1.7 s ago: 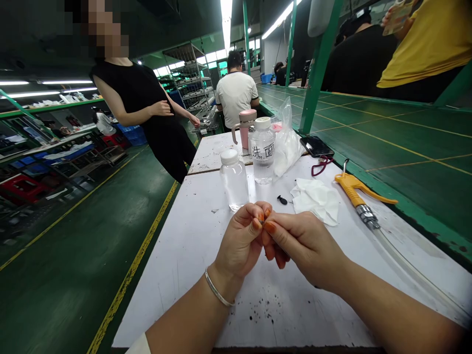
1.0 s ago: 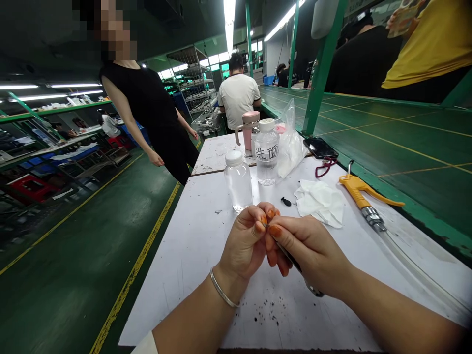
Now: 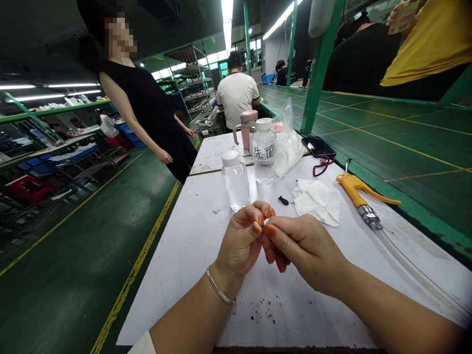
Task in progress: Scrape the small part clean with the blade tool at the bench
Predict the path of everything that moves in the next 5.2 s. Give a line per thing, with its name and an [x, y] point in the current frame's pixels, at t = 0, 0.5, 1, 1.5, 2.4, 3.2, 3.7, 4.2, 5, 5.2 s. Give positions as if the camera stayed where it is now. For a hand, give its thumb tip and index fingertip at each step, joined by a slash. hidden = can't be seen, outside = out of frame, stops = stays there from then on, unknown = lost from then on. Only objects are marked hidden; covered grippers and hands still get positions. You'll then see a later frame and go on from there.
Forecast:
black and silver utility knife: [286, 259] [291, 263] [294, 265] [290, 265] [293, 261] [304, 243] [303, 243] [303, 250] [296, 262] [297, 263]
left hand: [262, 220]/[258, 227] [263, 221]/[258, 229] [263, 222]/[256, 228] [259, 223]/[254, 227] [253, 217]/[261, 225] [256, 214]/[252, 217] [251, 216]/[247, 222] [255, 213]/[256, 217] [254, 218]/[256, 227] [259, 220]/[255, 229]
right hand: [265, 226]/[273, 261] [263, 227]/[272, 264] [261, 224]/[271, 261] [261, 225]/[268, 259] [266, 219]/[271, 251] [281, 200]/[281, 226] [279, 201]/[281, 228] [276, 208]/[281, 238] [266, 225]/[275, 259] [266, 228]/[275, 262]

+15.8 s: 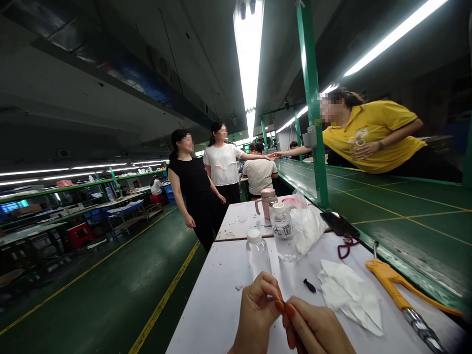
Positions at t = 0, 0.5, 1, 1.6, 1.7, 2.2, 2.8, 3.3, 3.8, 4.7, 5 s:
black and silver utility knife: hidden hidden [312, 353] [312, 353] outside outside outside outside outside outside outside
left hand: [284, 302]/[278, 309] [284, 300]/[278, 308] [280, 299]/[276, 306] [280, 301]/[280, 308] [280, 301]/[281, 308] [285, 306]/[281, 311] [286, 311]/[282, 313] [286, 313]/[282, 313] [285, 312]/[281, 312] [282, 305]/[285, 307] [281, 303]/[284, 303]

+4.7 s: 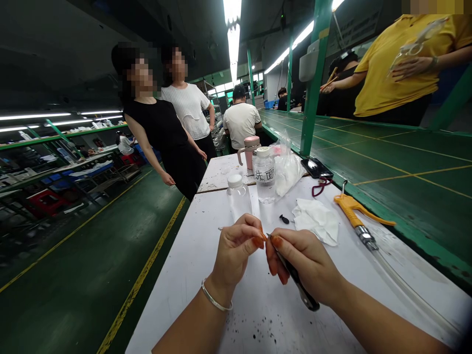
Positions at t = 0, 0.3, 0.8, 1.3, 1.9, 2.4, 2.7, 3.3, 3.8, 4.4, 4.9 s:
black and silver utility knife: [294, 274] [293, 274] [292, 272] [291, 276] [290, 280] stops
left hand: [262, 239]/[265, 240] [261, 237]/[264, 237] [261, 239]/[260, 243] [256, 236]/[254, 242] [262, 240]/[256, 246] stops
right hand: [270, 235]/[272, 266] [269, 234]/[272, 264] [269, 234]/[271, 264] [268, 240]/[270, 269] [265, 244]/[269, 276] stops

